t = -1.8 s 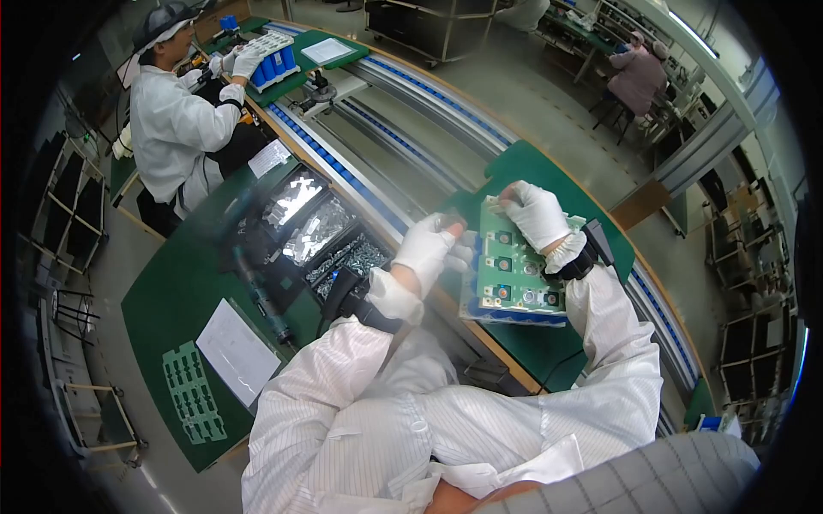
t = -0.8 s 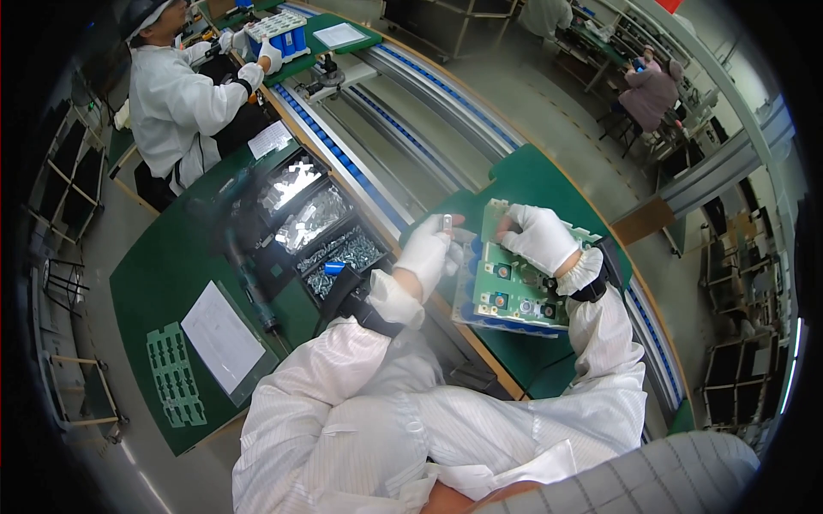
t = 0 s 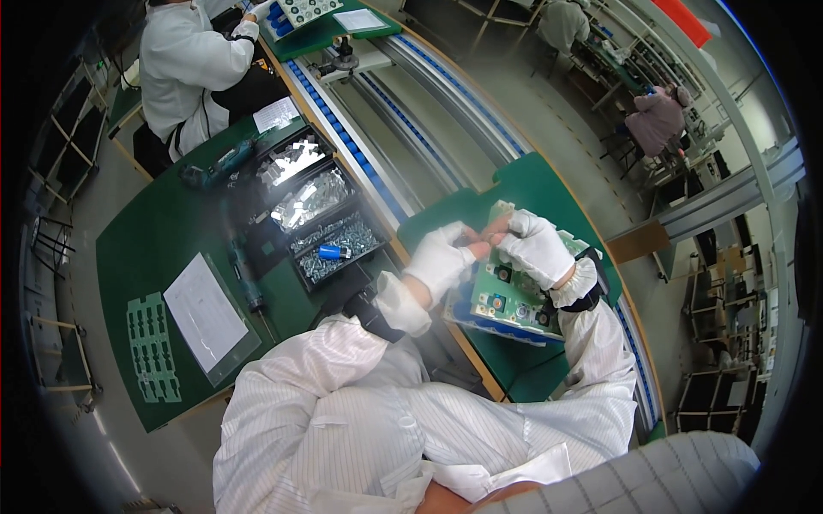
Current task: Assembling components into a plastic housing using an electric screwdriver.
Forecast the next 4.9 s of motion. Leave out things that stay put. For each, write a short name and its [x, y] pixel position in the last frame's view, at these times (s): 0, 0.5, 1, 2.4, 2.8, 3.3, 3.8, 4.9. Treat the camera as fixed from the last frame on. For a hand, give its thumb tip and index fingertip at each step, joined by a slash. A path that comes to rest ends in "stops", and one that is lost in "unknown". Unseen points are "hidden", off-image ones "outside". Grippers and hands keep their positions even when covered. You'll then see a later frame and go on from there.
teal electric screwdriver: [244, 272] [244, 272] [244, 272] [244, 272] [244, 272] [244, 272] [244, 272] [225, 233]
small metal tab: [486, 238] [497, 270] hidden hidden hidden hidden hidden hidden
small metal tab: hidden [444, 238] [487, 276] [492, 300] stops
left hand: [485, 244]/[478, 242] [459, 243]/[460, 241] [484, 275]/[477, 273] [326, 265]/[329, 255] [328, 258]/[335, 245] [326, 234]/[331, 236] [318, 229]/[328, 229] [246, 255]/[240, 264]
right hand: [493, 242]/[489, 240] [500, 264]/[501, 263] [496, 277]/[495, 270] [494, 267]/[498, 262] [491, 254]/[490, 249] [487, 252]/[488, 246] [486, 254]/[487, 244] [492, 226]/[493, 225]

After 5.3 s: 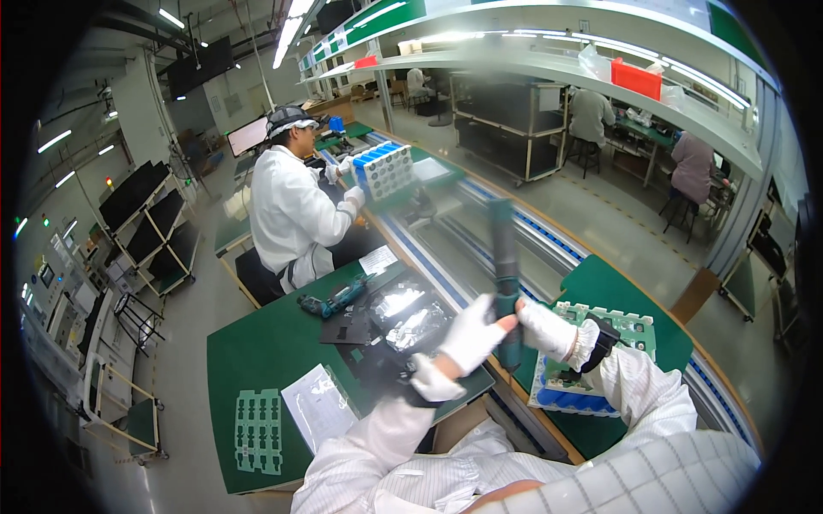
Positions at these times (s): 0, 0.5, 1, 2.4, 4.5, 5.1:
teal electric screwdriver: [505, 283] [607, 240] [603, 256] [612, 219] [604, 234] [622, 242]
handful of screws: hidden [537, 299] [539, 314] [542, 314] [533, 327] [550, 339]
left hand: [507, 315]/[502, 301] [535, 286]/[541, 290] [539, 312]/[544, 306] [542, 311]/[546, 307] [529, 322]/[535, 322] [558, 338]/[551, 337]
right hand: [519, 296]/[495, 308] [612, 226]/[590, 231] [606, 235]/[592, 238] [572, 249]/[587, 228] [587, 275]/[577, 261] [634, 254]/[610, 244]

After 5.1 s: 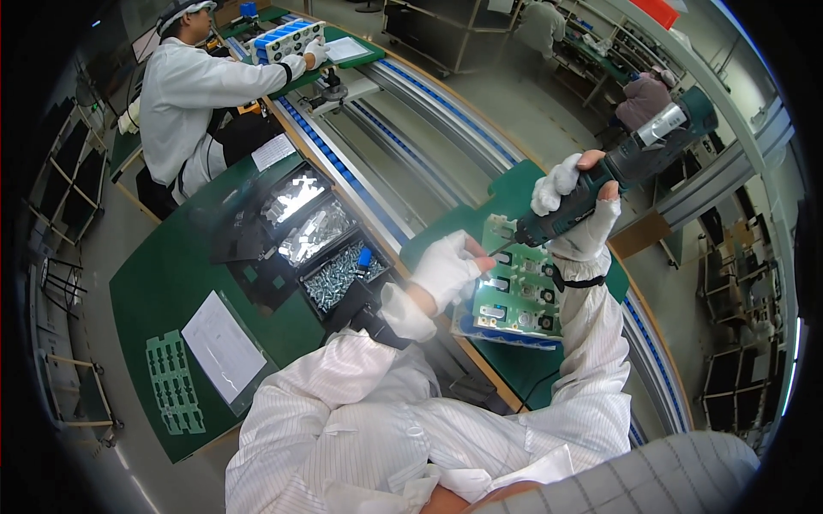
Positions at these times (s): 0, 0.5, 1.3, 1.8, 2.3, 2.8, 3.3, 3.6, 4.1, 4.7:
teal electric screwdriver: [615, 170] [602, 162] [602, 179] [619, 184] [617, 184] [614, 189] [611, 201] [616, 206] [602, 196] [607, 214]
handful of screws: [480, 261] [484, 271] [452, 258] [462, 268] [474, 277] [478, 303] hidden hidden hidden hidden
left hand: [490, 261]/[482, 258] [497, 270]/[492, 272] [459, 254]/[465, 257] [472, 270]/[469, 267] [481, 272]/[484, 278] [484, 299]/[487, 312] [474, 313]/[483, 307] [473, 307]/[477, 306] [471, 316]/[483, 306] [471, 314]/[478, 306]
right hand: [621, 188]/[584, 163] [606, 188]/[568, 167] [575, 244]/[542, 212] [640, 219]/[587, 195] [630, 219]/[582, 190] [620, 253]/[560, 221] [580, 293]/[521, 252] [588, 297]/[530, 258] [586, 277]/[526, 244] [571, 308]/[527, 273]

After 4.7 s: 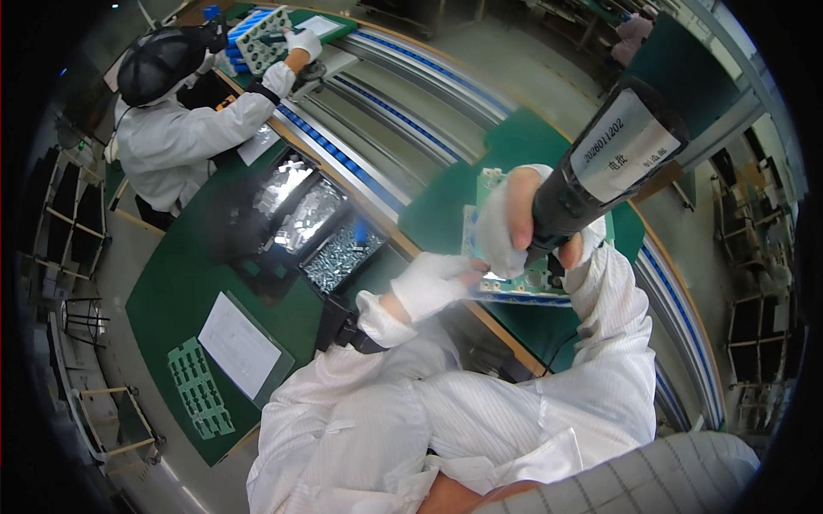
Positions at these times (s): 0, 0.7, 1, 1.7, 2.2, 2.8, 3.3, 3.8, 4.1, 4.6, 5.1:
teal electric screwdriver: [607, 157] [322, 220] [252, 269] hidden hidden hidden hidden hidden hidden [269, 261] [269, 261]
bunch of metal tabs: hidden hidden hidden hidden hidden hidden [283, 183] [251, 189] [256, 192] [339, 212] [370, 254]
left hand: [475, 280]/[483, 270] [344, 252]/[336, 251] [281, 292]/[289, 304] [271, 207]/[261, 199] [277, 200]/[268, 193] [276, 184]/[274, 181] [282, 183]/[274, 182] [240, 176]/[247, 174] [242, 181]/[248, 183] [327, 199]/[336, 201] [358, 234]/[379, 231]
right hand: [576, 270]/[521, 234] [445, 188]/[472, 195] [457, 160]/[481, 171] [462, 144]/[484, 159] [463, 141]/[483, 158] [463, 141]/[484, 159] [460, 142]/[484, 158] [462, 141]/[484, 158] [463, 142]/[484, 159] [404, 203]/[395, 169] [373, 298]/[348, 223]

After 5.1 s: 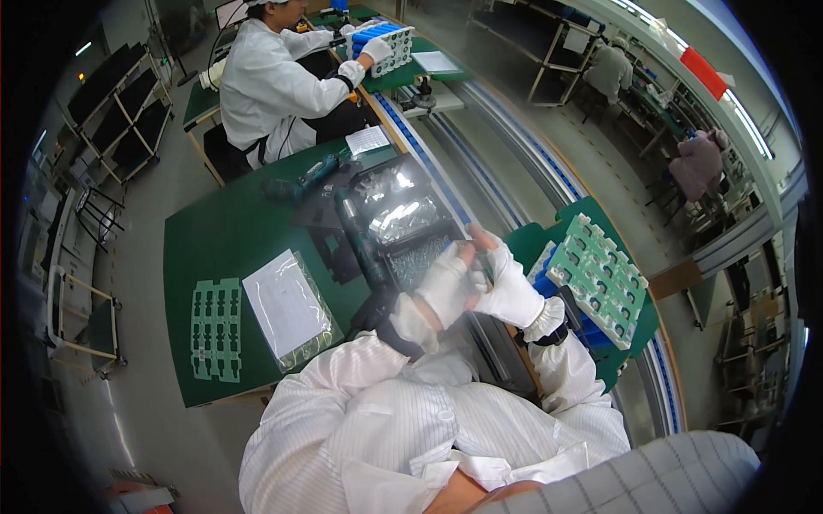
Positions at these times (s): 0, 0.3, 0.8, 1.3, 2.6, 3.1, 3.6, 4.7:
bunch of metal tabs: [473, 261] [468, 265] [474, 278] [485, 279] [494, 288] [490, 303] [483, 305] [496, 322]
small metal tab: hidden hidden hidden hidden [519, 293] [590, 265] [597, 261] [603, 259]
left hand: [467, 243]/[481, 247] [454, 240]/[477, 257] [473, 273]/[483, 269] [485, 276]/[488, 271] [499, 291]/[497, 285] [498, 301]/[506, 298] [495, 301]/[502, 297] [506, 321]/[513, 319]
right hand: [463, 296]/[474, 229] [455, 307]/[466, 235] [465, 304]/[472, 260] [498, 286]/[505, 282] [522, 301]/[522, 293] [589, 265]/[592, 261] [606, 263]/[609, 260] [606, 279]/[609, 276]

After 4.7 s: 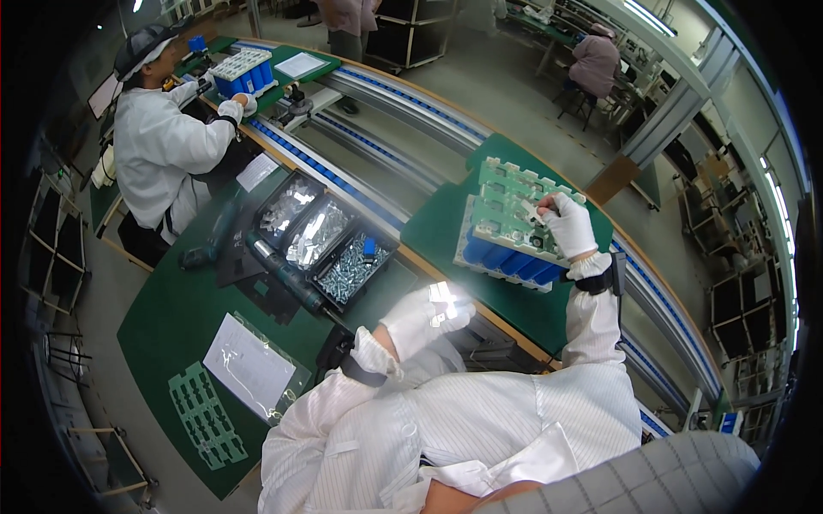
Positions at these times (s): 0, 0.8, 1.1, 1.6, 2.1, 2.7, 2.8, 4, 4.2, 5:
bunch of metal tabs: [442, 301] [431, 291] [441, 291] [434, 296] [436, 297] [442, 299] [434, 298] [428, 294] [426, 294] [431, 305]
small metal tab: hidden hidden [461, 296] [534, 234] [527, 237] stops
small metal tab: hidden hidden hidden hidden hidden [463, 286] [524, 237] [563, 193] [564, 195] [575, 204]
left hand: [451, 297]/[459, 290] [451, 295]/[451, 292] [453, 298]/[450, 295] [449, 299]/[454, 298] [451, 303]/[452, 298] [457, 305]/[457, 300] [448, 300]/[453, 295] [441, 296]/[443, 291] stops
right hand: [540, 211]/[541, 207] [468, 294]/[471, 282] [461, 296]/[464, 285] [538, 230]/[541, 225] [533, 235]/[535, 231] [475, 288]/[479, 282] [529, 237]/[531, 236] [567, 194]/[568, 190] [566, 198]/[565, 192] [570, 205]/[574, 203]

